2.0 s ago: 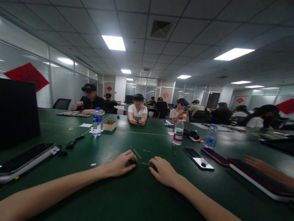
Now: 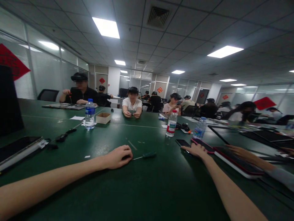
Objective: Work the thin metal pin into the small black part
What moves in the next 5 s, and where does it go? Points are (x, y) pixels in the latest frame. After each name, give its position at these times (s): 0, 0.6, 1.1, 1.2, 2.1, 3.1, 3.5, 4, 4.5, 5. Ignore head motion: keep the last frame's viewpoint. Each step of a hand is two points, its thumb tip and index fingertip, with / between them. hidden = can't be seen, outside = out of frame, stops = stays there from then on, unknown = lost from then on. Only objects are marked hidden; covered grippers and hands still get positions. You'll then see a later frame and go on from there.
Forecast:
left hand: (145, 157)/(147, 157) (145, 158)/(147, 157) (145, 157)/(147, 157) (145, 157)/(147, 157) (145, 157)/(147, 157) (145, 157)/(147, 157) (142, 156)/(146, 151) (144, 155)/(147, 152) (145, 152)/(147, 151) (145, 151)/(146, 151)
right hand: (195, 144)/(206, 144) (195, 144)/(203, 144) (195, 146)/(202, 147) (195, 146)/(201, 148) (202, 148)/(202, 149) (199, 143)/(200, 144) (168, 148)/(166, 146) (161, 155)/(159, 153) stops

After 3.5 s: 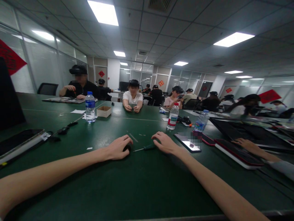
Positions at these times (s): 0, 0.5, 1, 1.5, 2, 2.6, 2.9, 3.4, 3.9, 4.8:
left hand: (144, 148)/(148, 143) (146, 147)/(148, 144) (147, 144)/(149, 143) (147, 143)/(148, 143) (147, 143)/(147, 143) (148, 150)/(149, 143) (147, 148)/(150, 142) stops
right hand: (169, 140)/(167, 138) (162, 147)/(160, 145) (162, 148)/(160, 146) (163, 148)/(161, 146) (162, 148)/(161, 146) (162, 148)/(161, 146) (162, 147)/(161, 146) (163, 147)/(161, 146) (162, 148)/(161, 146) (160, 148)/(159, 148)

